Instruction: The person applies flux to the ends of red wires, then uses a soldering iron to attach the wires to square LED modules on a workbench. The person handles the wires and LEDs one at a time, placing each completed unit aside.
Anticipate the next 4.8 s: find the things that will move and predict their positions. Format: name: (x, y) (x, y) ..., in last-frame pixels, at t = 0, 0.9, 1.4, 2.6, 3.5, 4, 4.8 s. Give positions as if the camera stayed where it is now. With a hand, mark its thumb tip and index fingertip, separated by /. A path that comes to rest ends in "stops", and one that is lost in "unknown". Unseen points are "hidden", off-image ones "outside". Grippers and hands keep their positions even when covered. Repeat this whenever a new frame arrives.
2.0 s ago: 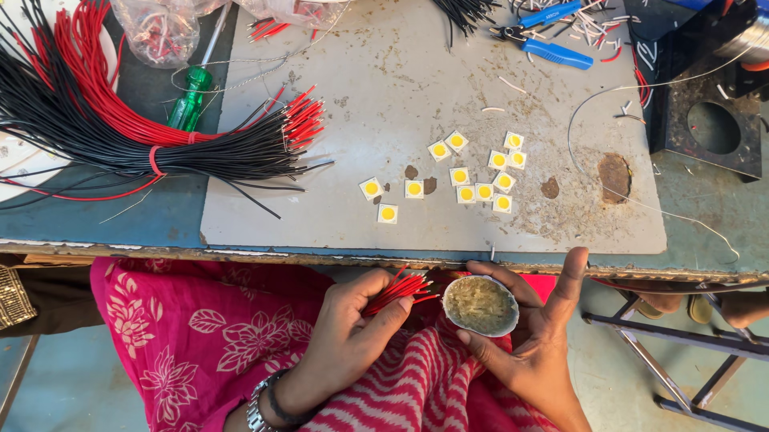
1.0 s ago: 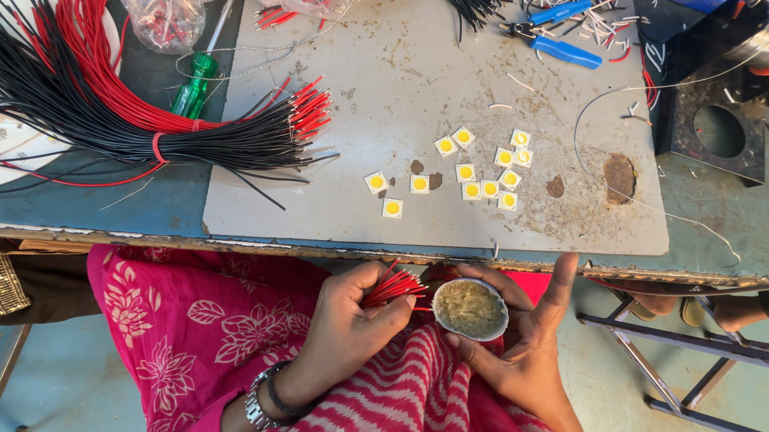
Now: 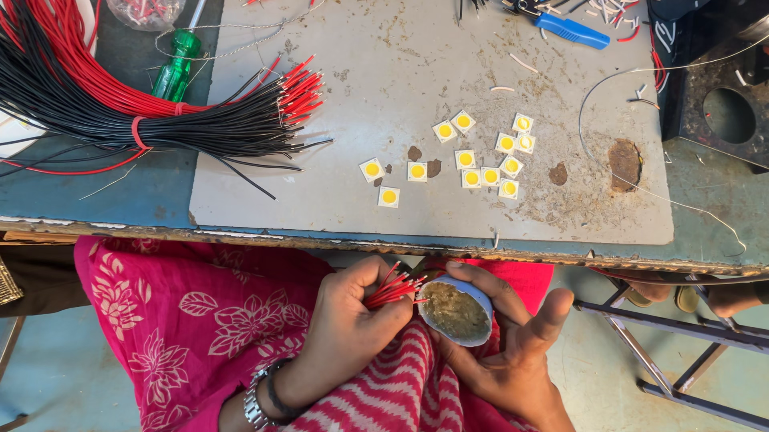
bunch of red wires: (387, 293) (391, 294) (395, 294) (389, 296) (409, 350) (401, 344) (270, 260)
small blue cup of flux: (455, 311) (449, 313) (448, 311) (484, 296) (481, 305) (482, 306) (659, 83)
left hand: (404, 300)/(392, 303) (410, 299)/(395, 300) (412, 299)/(396, 300) (405, 307)/(401, 298) (409, 333)/(422, 315) (418, 332)/(413, 313) (135, 188)/(116, 180)
right hand: (438, 334)/(569, 299) (433, 330)/(549, 299) (433, 330)/(547, 292) (464, 323)/(609, 249) (462, 332)/(609, 256) (463, 333)/(609, 258) (619, 122)/outside

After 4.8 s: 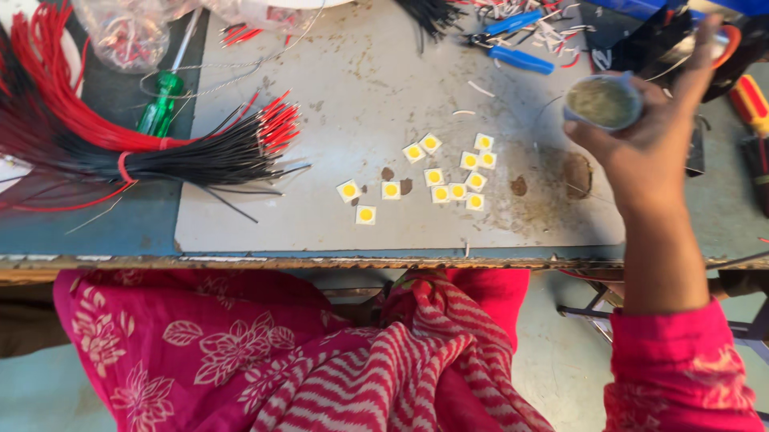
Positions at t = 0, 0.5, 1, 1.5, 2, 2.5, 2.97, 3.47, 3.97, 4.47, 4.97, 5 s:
bunch of red wires: (254, 285) (158, 231) (133, 210) (138, 211) (131, 211) (135, 217) (144, 219) (147, 215) (155, 212) (189, 216) stops
small blue cup of flux: (602, 104) (574, 120) stops
square white and yellow LED module: (348, 191) (348, 191) (348, 191) (348, 191) (348, 191) (348, 191) (350, 223) (354, 227) (360, 223) stops
left hand: (117, 222)/(98, 215) (315, 250)/(307, 241) (325, 201)/(319, 184) (328, 217)/(325, 206) (320, 238)/(301, 239) (325, 253)/(321, 236) (339, 264)/(343, 243) (338, 259)/(346, 242) (334, 257)/(347, 235) (314, 262)/(310, 247) (333, 265)/(331, 245) (333, 264)/(334, 245)
right hand: (574, 139)/(703, 52) (500, 338)/(549, 267) (400, 378)/(401, 337) (404, 375)/(400, 345) (408, 309)/(403, 283) (370, 236)/(371, 188) (377, 250)/(394, 192) (460, 249)/(500, 199) (768, 211)/(768, 219) outside outside outside

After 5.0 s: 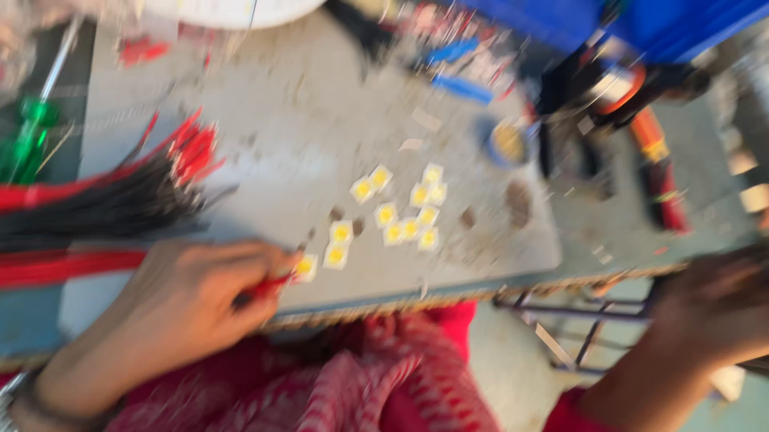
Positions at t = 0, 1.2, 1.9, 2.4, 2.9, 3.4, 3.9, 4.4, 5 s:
bunch of red wires: (66, 265) (51, 249) (55, 253) (54, 254) (58, 255) (17, 276) (33, 271) (33, 268) (26, 265)
blue soldering iron: hidden (512, 265) (505, 283) (500, 275) (525, 271) (420, 233) (378, 241) (374, 243) (360, 236)
square white and yellow LED module: (304, 266) (304, 266) (304, 266) (304, 266) (304, 266) (276, 197) (268, 191) stops
square white and yellow LED module: (335, 256) (335, 256) (335, 256) (335, 256) (335, 256) (335, 256) (335, 256) (335, 256) (313, 258)
left hand: (271, 299)/(270, 278) (302, 272)/(310, 258) (303, 275)/(302, 264) (303, 275)/(301, 267) (302, 277)/(297, 268) (277, 229)/(268, 218) (296, 263)/(295, 246) (302, 289)/(291, 272) (295, 278)/(294, 254)
right hand: outside/(737, 259) (489, 250)/(487, 251) (495, 273)/(495, 269) (480, 266)/(481, 263) (536, 261)/(532, 267) (386, 260)/(411, 229) (351, 270)/(367, 239) (336, 281)/(359, 248) (324, 272)/(345, 236)

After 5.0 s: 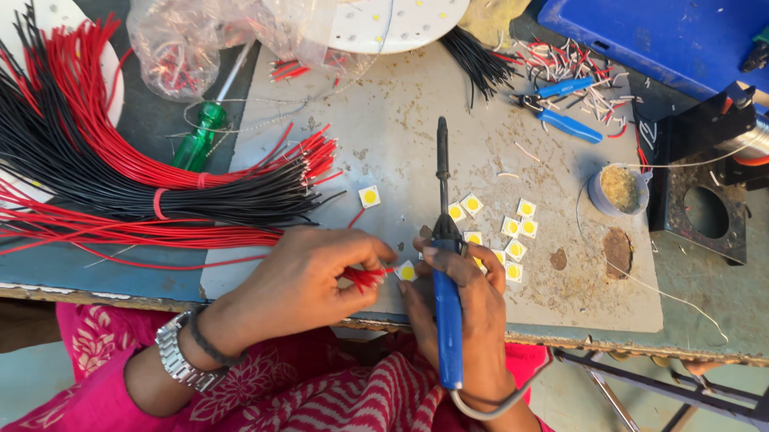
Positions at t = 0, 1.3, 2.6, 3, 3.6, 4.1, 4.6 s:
bunch of red wires: (186, 235) (266, 298) (266, 293) (184, 229) (195, 234) stops
blue soldering iron: (446, 258) outside outside (662, 320) (609, 340) (567, 332) (561, 325)
left hand: (380, 286)/(382, 264) (301, 300)/(300, 297) (310, 292)/(310, 290) (370, 306)/(374, 283) (374, 302)/(381, 286) (379, 298)/(396, 277) (383, 298)/(397, 274)
right hand: (404, 286)/(434, 256) outside outside (691, 336)/(676, 338) (639, 345)/(616, 351) (567, 318)/(560, 314) (541, 309)/(535, 308)

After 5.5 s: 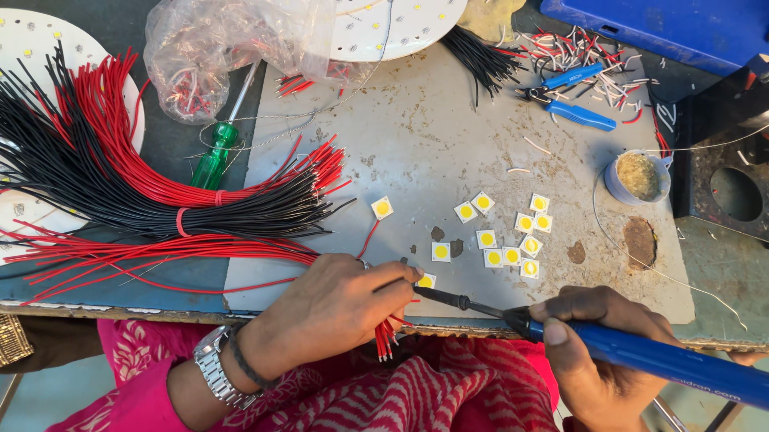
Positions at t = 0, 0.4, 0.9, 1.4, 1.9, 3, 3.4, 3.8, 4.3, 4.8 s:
blue soldering iron: (577, 336) (595, 345) (582, 349) (593, 348) (558, 265) (477, 259) (464, 258) (529, 269) (595, 333) (582, 333)
square white and yellow LED module: (425, 281) (425, 281) (425, 281) (425, 281) (412, 223) (417, 299) stops
square white and yellow LED module: (441, 251) (441, 251) (441, 251) (441, 251) (441, 251) (442, 267) (422, 272) stops
left hand: (393, 310)/(399, 293) (397, 316)/(404, 302) (393, 316)/(397, 305) (396, 316)/(401, 303) (382, 264)/(388, 244) (397, 313)/(393, 301) (396, 300)/(388, 291) (398, 300)/(404, 283) stops
right hand: (550, 319)/(554, 310) (589, 336)/(589, 326) (563, 337)/(566, 327) (596, 335)/(596, 334) (531, 283)/(545, 253) (442, 280)/(462, 248) (435, 282)/(449, 251) (505, 287)/(529, 243) (592, 328)/(588, 323) (568, 328)/(572, 314)

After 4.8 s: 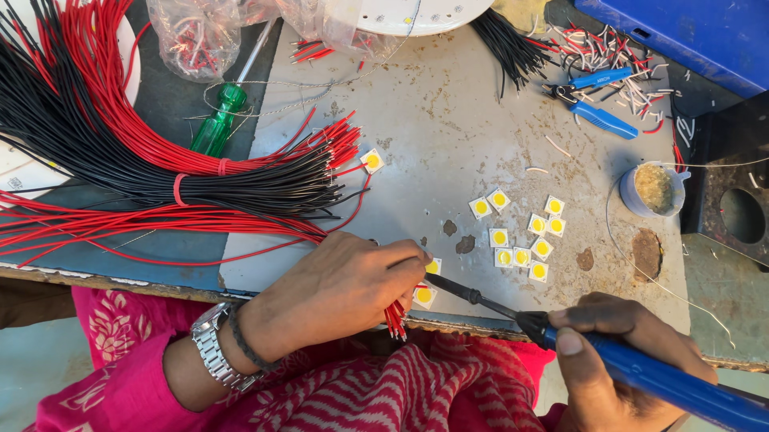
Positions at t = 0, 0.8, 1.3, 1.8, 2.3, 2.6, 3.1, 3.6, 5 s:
blue soldering iron: (583, 342) (579, 344) (582, 343) (596, 343) (581, 342) (596, 349) (591, 344) (602, 345) (484, 248)
square white and yellow LED module: (499, 238) (499, 238) (499, 238) (499, 238) (499, 238) (499, 238) (499, 238) (499, 238) (447, 263)
left hand: (400, 295)/(408, 276) (398, 294)/(405, 279) (401, 294)/(406, 279) (399, 294)/(404, 279) (402, 293)/(404, 278) (404, 292)/(408, 277) (406, 291)/(406, 278) (404, 293)/(408, 276) (401, 267)/(412, 250)
right hand: (569, 336)/(573, 322) (559, 335)/(565, 322) (568, 336)/(576, 320) (585, 330)/(591, 324) (566, 334)/(571, 320) (582, 335)/(590, 324) (576, 330)/(583, 323) (593, 338)/(599, 326) (444, 270)/(472, 240)

